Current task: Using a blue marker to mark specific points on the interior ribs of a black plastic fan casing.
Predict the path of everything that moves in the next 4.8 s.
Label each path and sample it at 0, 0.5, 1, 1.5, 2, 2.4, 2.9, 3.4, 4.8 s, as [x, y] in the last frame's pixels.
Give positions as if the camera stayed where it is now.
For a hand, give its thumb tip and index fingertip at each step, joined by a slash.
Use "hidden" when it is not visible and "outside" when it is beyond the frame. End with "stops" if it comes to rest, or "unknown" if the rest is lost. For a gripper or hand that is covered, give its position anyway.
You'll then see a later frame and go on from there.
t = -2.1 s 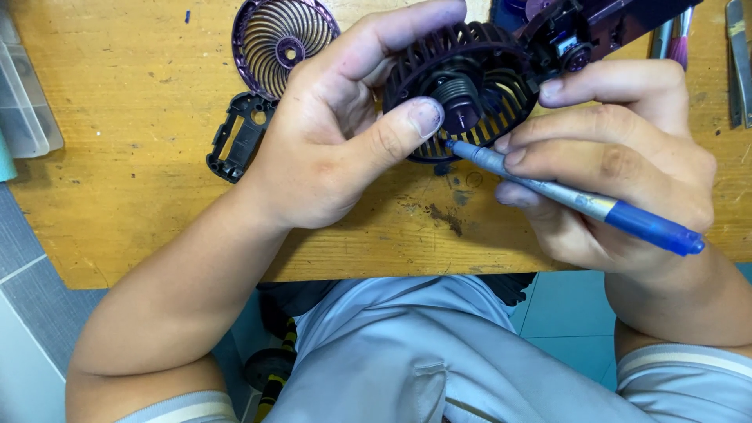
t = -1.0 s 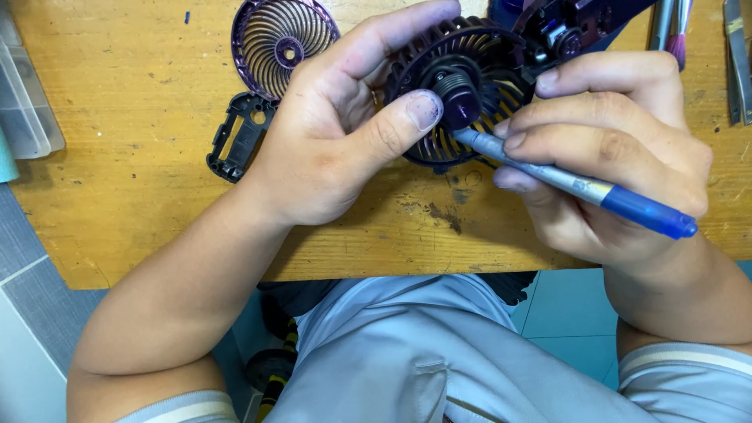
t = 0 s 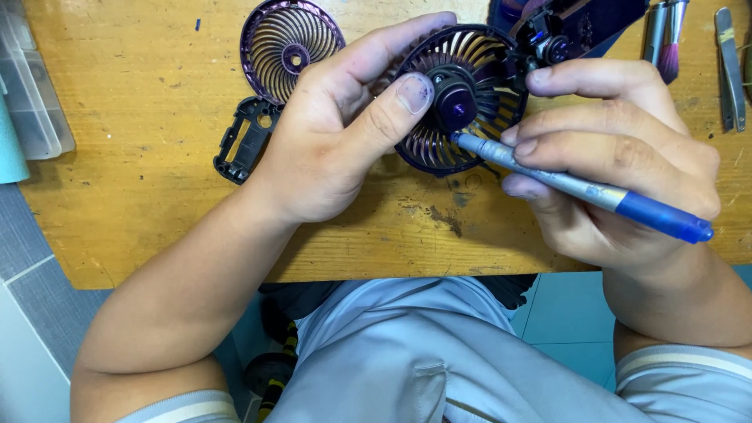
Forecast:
blue and silver marker: [580, 189] [574, 196] [566, 199] [569, 191] [570, 189] [607, 189] [557, 196] [556, 200] [575, 203]
left hand: [422, 88]/[448, 18] [418, 83]/[445, 20] [418, 83]/[444, 20] [428, 112]/[445, 17] [426, 117]/[442, 16] [433, 116]/[443, 15] [422, 101]/[442, 21] [421, 102]/[445, 24] [416, 89]/[447, 36]
right hand: [507, 179]/[522, 151] [502, 188]/[514, 164] [496, 191]/[506, 171] [501, 185]/[507, 162] [498, 183]/[509, 163] [542, 177]/[554, 153] [495, 183]/[503, 168] [498, 184]/[500, 170] [509, 193]/[513, 172]

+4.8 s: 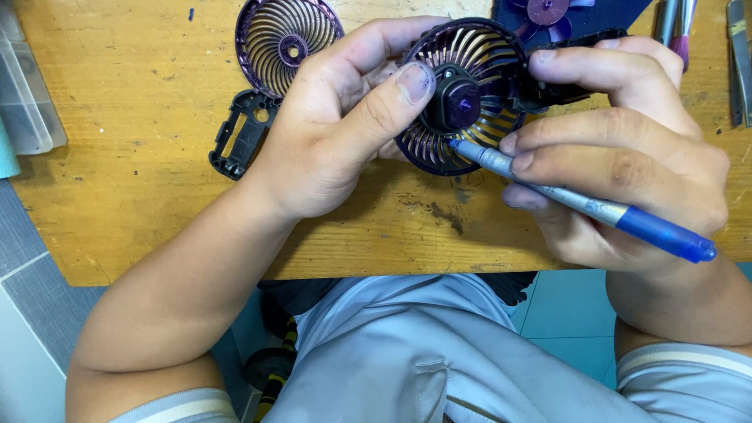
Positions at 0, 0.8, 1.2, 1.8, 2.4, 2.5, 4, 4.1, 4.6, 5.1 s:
black fan casing with motor and handle: [464, 95] [464, 97] [467, 99] [465, 100] [477, 102] [474, 90] [439, 76] [431, 81] [429, 113] [438, 115]
blue and silver marker: [583, 202] [580, 198] [571, 195] [577, 190] [686, 414] outside [625, 232] [616, 198] [577, 182] [567, 184]
left hand: [419, 84]/[451, 28] [425, 93]/[449, 26] [431, 101]/[452, 23] [431, 101]/[455, 24] [437, 90]/[468, 27] [434, 80]/[466, 16] [389, 44]/outside [384, 35]/outside [405, 39]/[474, 75] [426, 74]/[458, 96]
right hand: [514, 192]/[519, 170] [510, 187]/[516, 171] [507, 183]/[510, 169] [510, 184]/[514, 166] [622, 380]/[634, 362] outside/[594, 407] [533, 223]/[585, 192] [548, 198]/[574, 167] [511, 185]/[531, 152] [503, 184]/[526, 157]

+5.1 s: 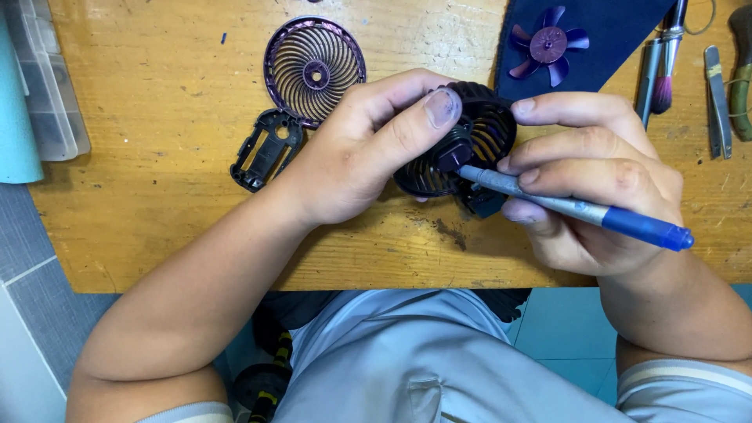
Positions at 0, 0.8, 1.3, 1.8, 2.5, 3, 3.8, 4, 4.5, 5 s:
black fan casing with motor and handle: [456, 141] [447, 149] [446, 151] [445, 152] [441, 149] [438, 150] [444, 152] [448, 146] [448, 118] [459, 80]
blue and silver marker: [571, 207] [538, 209] [535, 207] [531, 209] [518, 227] [525, 229] [545, 217] [559, 232] [592, 169] [643, 128]
left hand: [448, 106]/[472, 125] [448, 99]/[427, 155] [449, 102]/[446, 160] [448, 97]/[423, 161] [436, 83]/[406, 152] [430, 73]/[420, 150] [439, 94]/[418, 151] [441, 98]/[455, 136] [426, 73]/[456, 88] [461, 173]/[452, 60]
right hand: [512, 205]/[534, 182] [484, 210]/[499, 189] [482, 205]/[496, 184] [478, 207]/[492, 186] [474, 219]/[483, 197] [476, 220]/[487, 203] [491, 219]/[502, 192] [505, 234]/[521, 206] [539, 176]/[558, 154] [595, 133]/[616, 106]

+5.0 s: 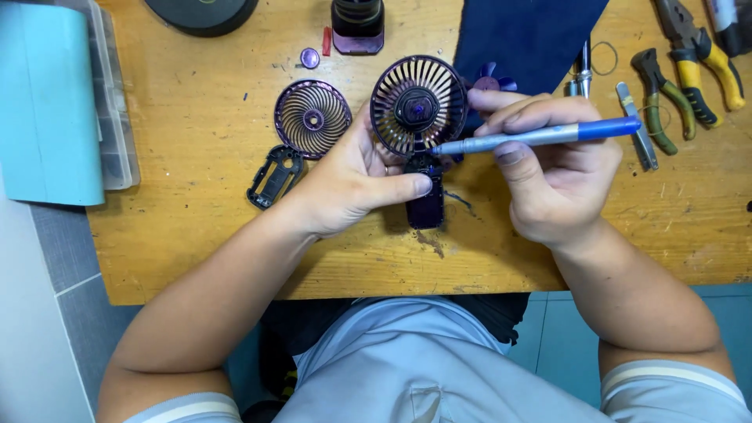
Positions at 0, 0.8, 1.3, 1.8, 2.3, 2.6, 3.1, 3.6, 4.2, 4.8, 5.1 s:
black fan casing with motor and handle: [418, 115] [434, 115] [442, 127] [446, 131] [437, 128] [434, 125] [437, 124] [440, 119] [441, 116] [443, 129] [440, 131]
blue and silver marker: [535, 137] [519, 179] [497, 184] [518, 180] [566, 179] [557, 187] [516, 180] [508, 191] [487, 206] [489, 215] [498, 217]
left hand: [426, 183]/[414, 102] [432, 181]/[427, 126] [432, 185]/[431, 127] [433, 185]/[435, 132] [432, 183]/[425, 122] [431, 185]/[424, 123] [432, 181]/[422, 118] [432, 178]/[421, 117] [431, 180]/[414, 109] stops
right hand: [503, 143]/[517, 124] [478, 180]/[494, 162] [460, 178]/[472, 166] [473, 180]/[486, 163] [529, 176]/[548, 158] [514, 183]/[532, 166] [478, 173]/[486, 162] [475, 192]/[481, 173] [459, 196]/[466, 186] [458, 200]/[463, 195] [468, 207]/[474, 198]

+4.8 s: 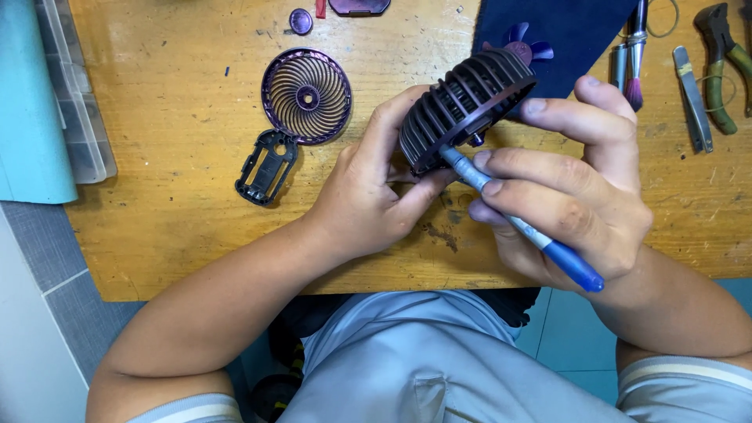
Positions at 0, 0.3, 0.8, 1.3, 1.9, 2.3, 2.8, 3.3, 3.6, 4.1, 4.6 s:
blue and silver marker: [519, 220] [531, 223] [541, 218] [538, 217] [540, 210] [543, 208] [527, 223] [533, 223] [545, 215] [568, 208] [580, 198]
left hand: [451, 179]/[431, 92] [444, 176]/[424, 90] [446, 178]/[423, 90] [447, 178]/[426, 96] [448, 177]/[425, 95] [448, 174]/[424, 88] [448, 175]/[423, 88] [445, 178]/[420, 94] [447, 176]/[422, 92] [449, 184]/[438, 118] [451, 185]/[439, 112]
right hand: [482, 201]/[488, 194] [494, 210]/[501, 199] [500, 217]/[504, 194] [498, 205]/[503, 190] [494, 205]/[507, 185] [501, 207]/[509, 183] [486, 210]/[498, 197] [498, 215]/[503, 198] [508, 205]/[514, 187] [514, 205]/[529, 187] [523, 197]/[539, 180]

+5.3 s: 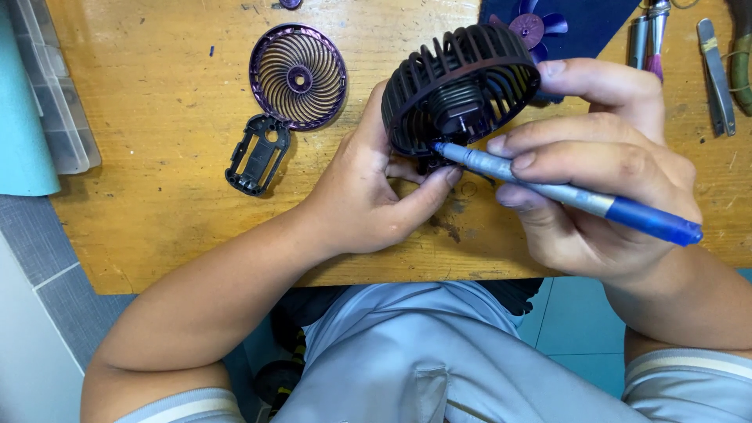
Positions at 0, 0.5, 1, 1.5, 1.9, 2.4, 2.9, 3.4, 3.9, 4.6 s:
blue and silver marker: [565, 194] [555, 192] [559, 177] [554, 171] [543, 183] [529, 194] [529, 195] [538, 189] [550, 188] [556, 208]
left hand: [453, 174]/[439, 96] [453, 175]/[438, 94] [459, 175]/[441, 96] [464, 181]/[448, 108] [463, 181]/[447, 106] [465, 185]/[444, 110] [464, 183]/[440, 110] [465, 183]/[442, 108] [460, 183]/[439, 98] [457, 182]/[443, 109]
right hand: [511, 189]/[523, 168] [509, 189]/[517, 163] [505, 170]/[518, 146] [497, 166]/[511, 144] [493, 173]/[505, 149] [492, 179]/[501, 169] [492, 185]/[494, 167] [501, 179]/[500, 156] [503, 185]/[507, 163] [511, 208]/[508, 186]

